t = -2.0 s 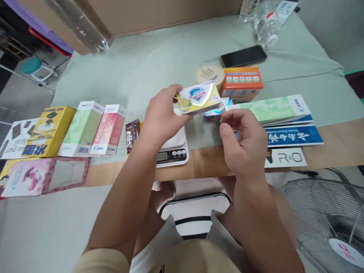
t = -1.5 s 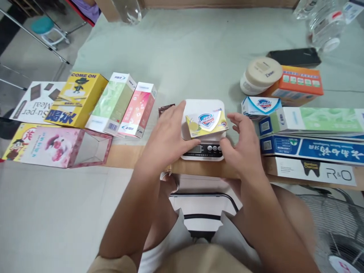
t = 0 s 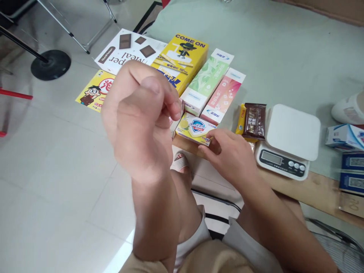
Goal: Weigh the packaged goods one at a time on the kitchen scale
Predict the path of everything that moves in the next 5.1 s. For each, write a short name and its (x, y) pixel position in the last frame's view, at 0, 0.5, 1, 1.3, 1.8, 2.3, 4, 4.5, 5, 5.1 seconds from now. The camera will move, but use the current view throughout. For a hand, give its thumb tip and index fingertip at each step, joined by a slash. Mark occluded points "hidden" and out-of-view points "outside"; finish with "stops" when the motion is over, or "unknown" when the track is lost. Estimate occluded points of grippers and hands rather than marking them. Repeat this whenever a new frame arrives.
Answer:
yellow Safeguard soap box: (196, 129) (180, 123) stops
blue and white Safeguard soap box: (347, 137) (347, 137) (349, 133) (354, 123) (309, 128) (314, 137) (191, 119) stops
green and white toothpaste box: outside outside outside outside outside outside outside outside (292, 111) (287, 119)
right hand: (205, 144)/(207, 142) outside/(354, 141) outside/(353, 141) outside (311, 147)/(334, 120) (289, 147)/(319, 127) outside outside outside (341, 151)/(350, 135)

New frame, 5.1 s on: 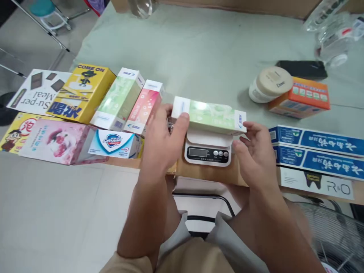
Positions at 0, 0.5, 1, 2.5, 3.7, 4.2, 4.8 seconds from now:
green and white toothpaste box: (209, 116) (213, 120) (191, 87) (138, 101) stops
blue toothpaste box: (320, 141) (320, 141) (320, 141) (320, 141) outside (234, 117) (226, 120)
left hand: (183, 110)/(178, 108) (183, 110)/(181, 115) (83, 116)/(93, 129) (148, 125)/(125, 162) (355, 137)/(319, 119) (200, 111)/(194, 110) (173, 122)/(172, 112)
right hand: (232, 140)/(242, 123) (235, 133)/(244, 121) (216, 81)/(226, 60) (214, 146)/(241, 170) outside (253, 129)/(258, 121) (240, 131)/(248, 110)

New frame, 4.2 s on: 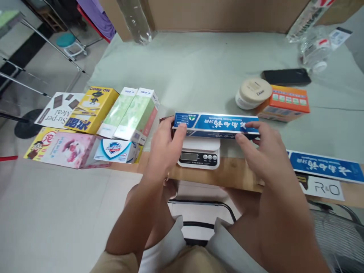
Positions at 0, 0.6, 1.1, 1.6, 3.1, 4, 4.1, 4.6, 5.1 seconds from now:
blue toothpaste box: (217, 124) (215, 127) (227, 117) (226, 123) (150, 122) (157, 132) (158, 131) (155, 132) (156, 127)
left hand: (184, 121)/(182, 119) (166, 130)/(167, 121) (178, 129)/(178, 120) (179, 127)/(174, 119) (120, 143)/(134, 122) (100, 134)/(117, 127) (104, 134)/(120, 127) (114, 134)/(129, 132) (128, 148)/(150, 149)
right hand: (234, 134)/(242, 127) (226, 136)/(233, 117) (233, 137)/(247, 117) (232, 138)/(248, 120) (148, 160)/(149, 134) (143, 160)/(150, 140) (145, 160)/(151, 141) (140, 164)/(146, 142) (157, 167)/(159, 148)

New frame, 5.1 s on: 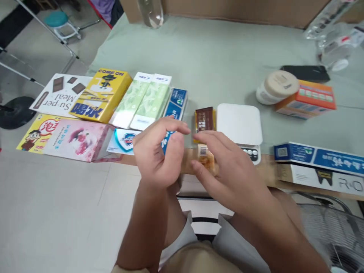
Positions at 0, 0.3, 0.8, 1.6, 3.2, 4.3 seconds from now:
blue toothpaste box: (324, 158) (324, 158) (286, 150) (250, 110) (250, 116) (181, 122)
left hand: (178, 132)/(195, 136) (262, 145)/(258, 140) (296, 154)/(288, 133) (262, 116)/(239, 86) (211, 124)/(209, 99) (146, 138)/(145, 123)
right hand: (192, 159)/(189, 138) (257, 160)/(244, 147) outside (321, 120)/(316, 106) unknown

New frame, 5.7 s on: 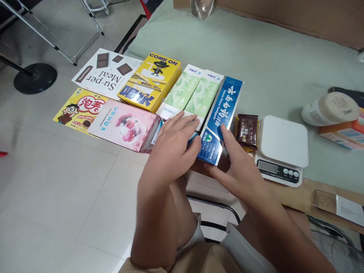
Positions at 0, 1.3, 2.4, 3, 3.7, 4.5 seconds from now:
blue toothpaste box: (221, 120) (221, 112) stops
white R&O toothpaste box: (344, 208) (344, 208) (282, 137) (285, 137) (322, 123) (263, 102)
left hand: (196, 136)/(200, 123) outside (297, 154)/(308, 120) (274, 148)/(280, 123) (256, 140)/(238, 123) (282, 177)/(264, 151)
right hand: (205, 162)/(216, 125) outside (324, 152)/(339, 131) (333, 150)/(333, 139) outside (283, 95)/(292, 75)

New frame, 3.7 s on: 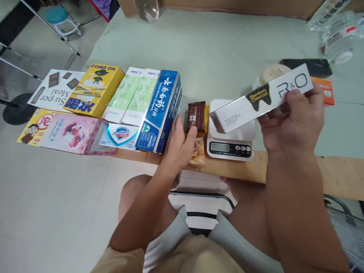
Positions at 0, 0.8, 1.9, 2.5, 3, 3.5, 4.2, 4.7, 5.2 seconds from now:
white R&O toothpaste box: (262, 99) (204, 90) (181, 112) stops
orange soap pack: (323, 91) (323, 91) (323, 91) (323, 91) (315, 86) (338, 95) (253, 110) (250, 104) (244, 68)
left hand: (197, 127)/(186, 114) (205, 156)/(195, 136) (206, 151)/(195, 159) (274, 140)/(270, 145) (315, 99)/(305, 86) (361, 111)/(342, 93) (237, 123)/(219, 108) (263, 114)/(248, 104) outside/(233, 39)
right hand: (279, 100)/(296, 83) (215, 80)/(221, 60) (200, 106)/(200, 96) (315, 107)/(327, 96) (306, 106)/(330, 90) (347, 100)/(325, 91) (288, 100)/(273, 96) (265, 100)/(255, 89) (225, 87)/(236, 55)

